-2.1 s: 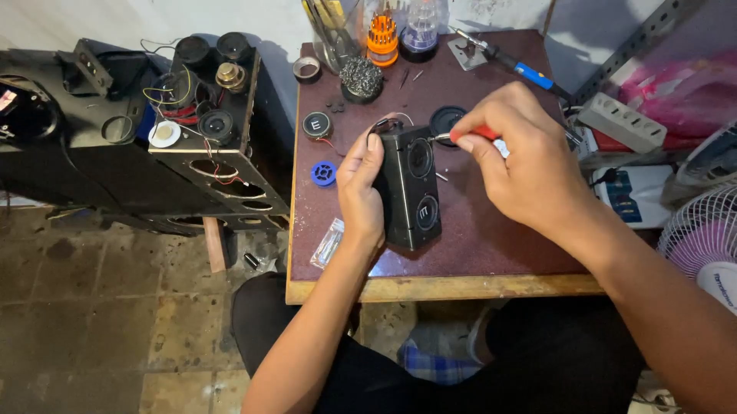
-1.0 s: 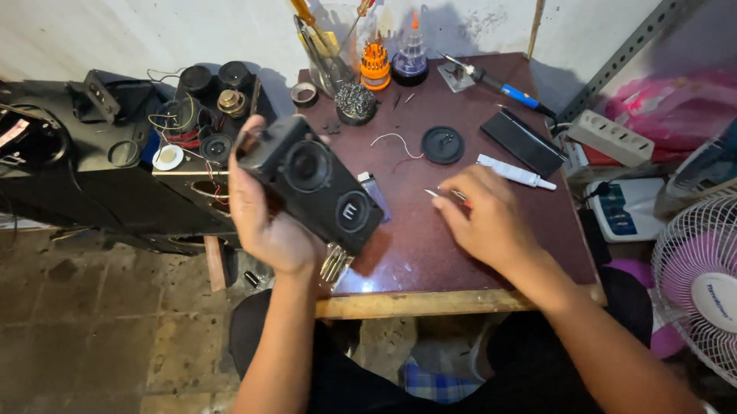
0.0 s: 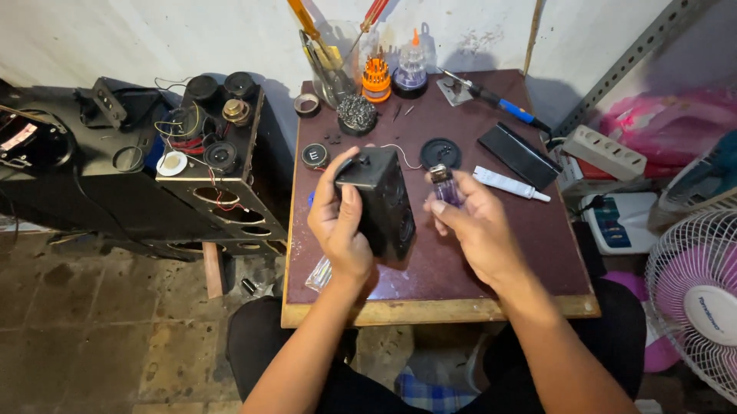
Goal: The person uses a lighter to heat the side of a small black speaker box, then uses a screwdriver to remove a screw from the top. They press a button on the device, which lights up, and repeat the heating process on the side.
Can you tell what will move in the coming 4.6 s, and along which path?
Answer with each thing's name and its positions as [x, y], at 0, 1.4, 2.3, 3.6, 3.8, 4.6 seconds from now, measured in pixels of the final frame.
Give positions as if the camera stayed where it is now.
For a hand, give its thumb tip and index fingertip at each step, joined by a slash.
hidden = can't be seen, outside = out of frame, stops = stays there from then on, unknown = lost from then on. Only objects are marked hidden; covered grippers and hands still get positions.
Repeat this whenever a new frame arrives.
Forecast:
purple lighter: [444, 187] [437, 191] [438, 195] [438, 190] [437, 190] [432, 205]
left hand: [347, 184]/[351, 149] [370, 191]/[370, 156] stops
right hand: [434, 205]/[432, 179] [435, 162]/[425, 207] [436, 163]/[424, 208] [438, 156]/[426, 199] [436, 157]/[424, 199] [430, 169]/[417, 217]

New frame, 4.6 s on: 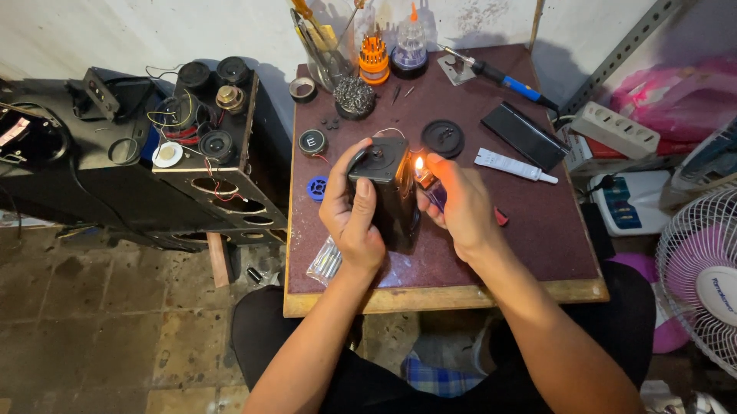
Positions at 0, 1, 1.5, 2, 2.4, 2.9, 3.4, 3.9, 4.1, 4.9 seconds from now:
small black speaker box: [387, 192] [386, 193] [384, 193] [382, 192] [381, 191] [383, 191] [385, 193] [382, 193] [381, 192] [401, 211]
purple lighter: [432, 190] [426, 201] [426, 207] [426, 211] [426, 209] [430, 203] [431, 184] [425, 201] [422, 203] [499, 171]
left hand: [364, 178]/[364, 144] [364, 178]/[365, 144] [364, 176]/[364, 142] [351, 177]/[354, 142] [349, 178]/[354, 141] [346, 179]/[351, 141] [349, 179]/[354, 141] [353, 176]/[356, 140] [351, 176]/[356, 142] [365, 164]/[381, 140]
right hand: [429, 153]/[417, 203] [425, 171]/[414, 211] [426, 177]/[411, 216] [429, 184]/[413, 218] [429, 184]/[414, 219] [430, 174]/[417, 218] [428, 152]/[414, 199] [422, 167]/[410, 216] [420, 171]/[407, 218] [499, 173]/[500, 163]

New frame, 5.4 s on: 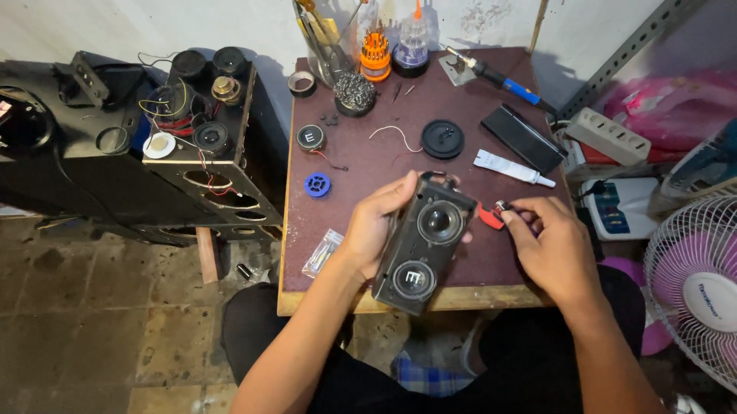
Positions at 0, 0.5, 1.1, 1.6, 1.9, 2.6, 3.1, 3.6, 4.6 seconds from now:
small black speaker box: [425, 245] [428, 252] [418, 238] [416, 244] [414, 242] [410, 250] [417, 233] [430, 236] [435, 227]
red-handled screwdriver: [485, 215] [485, 215] [485, 215] [489, 192] [558, 209] [388, 159] [390, 143] [511, 208] [503, 161]
purple lighter: [509, 215] [511, 209] [516, 214] [520, 219] [523, 221] [366, 180] [340, 177] [348, 179] [348, 179]
left hand: [423, 173]/[456, 181] [437, 187]/[453, 182] [432, 176]/[456, 184] [447, 199]/[445, 197] [437, 197]/[431, 187] [427, 198]/[424, 199] [436, 179]/[432, 174] [453, 190]/[447, 174] [455, 241]/[446, 175]
right hand: [508, 218]/[515, 205] [521, 203]/[522, 192] [475, 172]/[461, 168] [486, 199]/[484, 181] [545, 219]/[549, 209] [380, 184]/[375, 167] [365, 159]/[359, 143] [472, 203]/[462, 202] [491, 169]/[499, 148]

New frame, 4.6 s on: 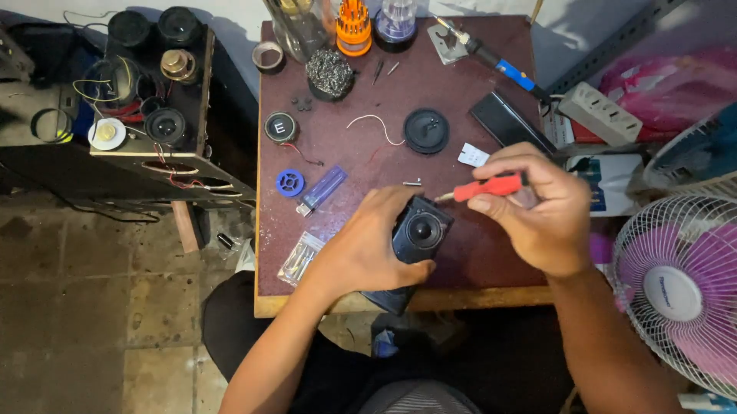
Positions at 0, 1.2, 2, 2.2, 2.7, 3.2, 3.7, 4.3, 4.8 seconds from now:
red-handled screwdriver: [484, 187] [444, 206] [428, 211] [428, 207] [430, 203] [433, 199] [437, 207] [484, 197] [467, 187]
left hand: [430, 267]/[424, 191] [432, 270]/[425, 191] [403, 223]/[418, 190] [408, 212]/[420, 203] [410, 219]/[420, 207] [418, 218]/[417, 210] [420, 219]/[425, 203] [420, 222]/[413, 214] [416, 213]/[412, 200]
right hand: [471, 196]/[480, 175] [426, 209]/[433, 189] [434, 206]/[435, 215] [418, 213]/[447, 211] [416, 214]/[431, 200] [415, 213]/[424, 197] [445, 205]/[424, 193] [483, 195]/[470, 191] [464, 189]/[470, 175]

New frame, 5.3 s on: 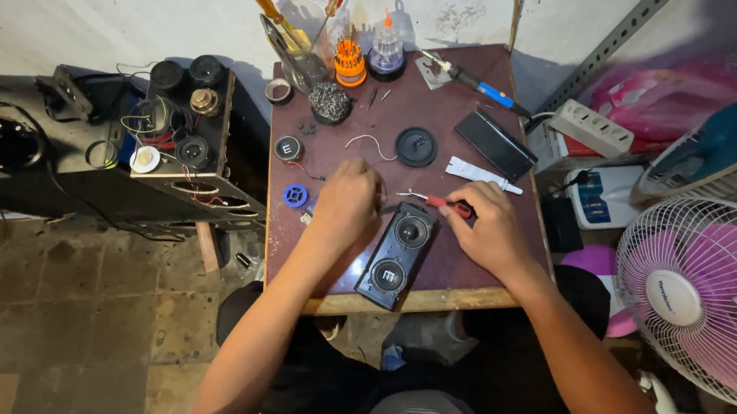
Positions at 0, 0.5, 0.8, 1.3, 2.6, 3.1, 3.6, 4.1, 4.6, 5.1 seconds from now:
left hand: [379, 201]/[373, 195] [370, 194]/[370, 191] [372, 186]/[372, 181] [392, 221]/[394, 216] [404, 231]/[403, 205] stops
right hand: [445, 209]/[451, 201] [436, 210]/[437, 201] [431, 215]/[432, 202] [420, 255]/[428, 208] [430, 239]/[428, 211] [425, 225]/[421, 212] [412, 216]/[404, 205] [405, 220]/[394, 207] stops

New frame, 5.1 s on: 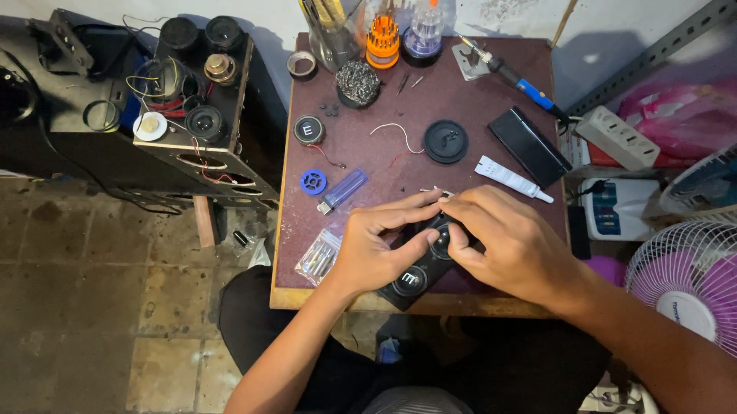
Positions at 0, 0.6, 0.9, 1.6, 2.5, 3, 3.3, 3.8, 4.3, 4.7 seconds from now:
small black speaker box: [424, 258] [423, 259] [423, 259] [425, 259] [424, 259] [424, 259] [428, 253] [458, 218] stops
left hand: [440, 232]/[441, 205] [440, 234]/[442, 208] [437, 234]/[441, 206] [439, 237]/[445, 209] [441, 235]/[443, 208] [441, 237]/[443, 208] [438, 232]/[439, 204] [465, 186]/[463, 154] [459, 182]/[462, 133] [464, 191]/[468, 145]
right hand: [444, 222]/[437, 205] [446, 224]/[436, 208] [445, 224]/[436, 209] [444, 228]/[437, 210] [452, 226]/[439, 206] [449, 227]/[439, 210] [465, 217]/[450, 197] [509, 172]/[491, 136] [506, 167]/[492, 129] [511, 180]/[501, 140]

